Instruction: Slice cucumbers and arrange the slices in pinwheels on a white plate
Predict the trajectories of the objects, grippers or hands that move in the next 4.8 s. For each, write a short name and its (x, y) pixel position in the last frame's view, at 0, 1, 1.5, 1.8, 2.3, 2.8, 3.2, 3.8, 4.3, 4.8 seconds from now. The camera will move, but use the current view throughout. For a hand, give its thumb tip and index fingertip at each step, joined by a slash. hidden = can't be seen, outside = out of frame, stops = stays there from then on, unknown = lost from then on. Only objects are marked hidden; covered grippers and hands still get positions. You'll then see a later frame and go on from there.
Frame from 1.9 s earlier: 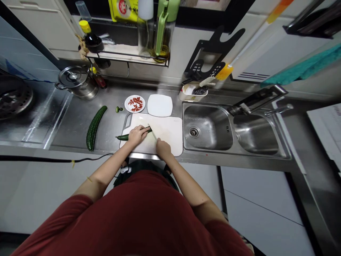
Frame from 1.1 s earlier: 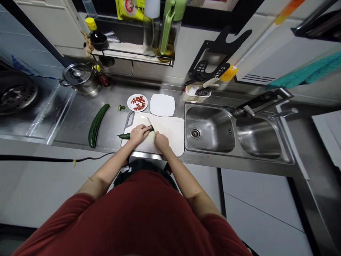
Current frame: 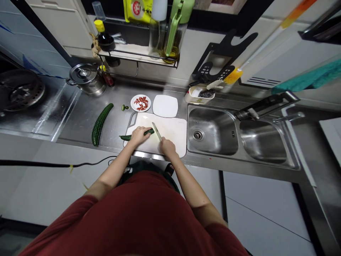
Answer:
kitchen knife with black handle: (159, 137) (167, 139) (171, 138) (171, 138) (172, 138) (167, 135) (162, 135) (160, 137) (159, 137) (157, 140)
thin cucumber slice: hidden (156, 128) (146, 120) (142, 116) stops
left hand: (150, 134)/(152, 128) (156, 129)/(156, 125) unknown
right hand: (163, 142)/(162, 141) (168, 142)/(170, 133) (173, 144)/(175, 137) (173, 143)/(175, 137) (174, 143)/(175, 137) (170, 139)/(170, 137) (165, 139)/(165, 140) (163, 142)/(163, 142) (162, 143)/(162, 143) (162, 145)/(161, 145)

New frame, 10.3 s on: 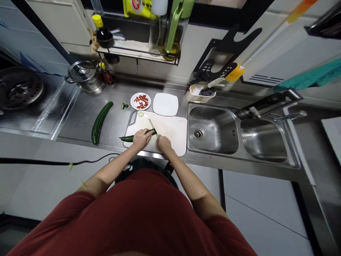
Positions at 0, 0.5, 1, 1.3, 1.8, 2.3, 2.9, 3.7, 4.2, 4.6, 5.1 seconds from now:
kitchen knife with black handle: (156, 134) (158, 138) (156, 133) (157, 135) (159, 139) (163, 138) (165, 139) (166, 142) (170, 139) stops
thin cucumber slice: hidden hidden hidden hidden hidden hidden (158, 130) (156, 131) (148, 121) (144, 115) (144, 114)
left hand: (151, 136)/(154, 131) (151, 135)/(154, 131) (151, 134)/(153, 129) (151, 132)/(152, 128) (150, 130)/(151, 126) (149, 128)/(150, 126) (146, 123)/(146, 118) (157, 132)/(158, 130) unknown
right hand: (160, 139)/(159, 138) (162, 145)/(161, 145) (160, 139)/(158, 139) (161, 141)/(159, 141) (162, 144)/(162, 144) (165, 145)/(166, 142) (165, 146)/(167, 138) (165, 147)/(167, 138) (170, 144)/(172, 138) stops

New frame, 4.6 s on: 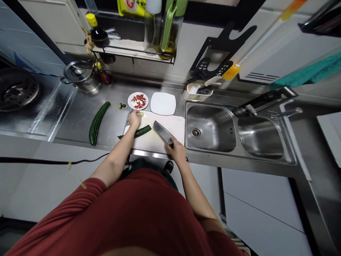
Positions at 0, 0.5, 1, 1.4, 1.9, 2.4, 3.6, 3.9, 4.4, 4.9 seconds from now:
kitchen knife with black handle: (168, 139) (169, 138) (167, 137) (164, 137) (159, 137) (157, 137) (159, 140) (158, 138) stops
left hand: (140, 115)/(140, 113) (140, 115)/(140, 114) (144, 126)/(144, 125) (146, 130)/(147, 128) (149, 135)/(151, 130) stops
right hand: (168, 144)/(171, 138) (168, 144)/(171, 138) (169, 142)/(169, 140) (166, 142)/(166, 141) (162, 142)/(163, 142) (161, 142)/(162, 143) (163, 146)/(162, 146) (161, 144)/(161, 143) stops

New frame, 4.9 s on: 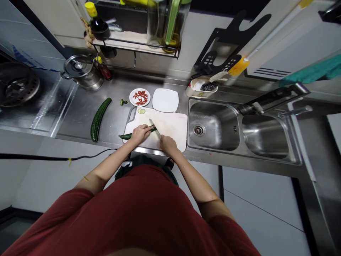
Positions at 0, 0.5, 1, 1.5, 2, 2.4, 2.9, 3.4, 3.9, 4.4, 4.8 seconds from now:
kitchen knife with black handle: (158, 134) (156, 130) (159, 135) (157, 133) (158, 135) (157, 132) (158, 136) (157, 132) (155, 129) (159, 138) (162, 140)

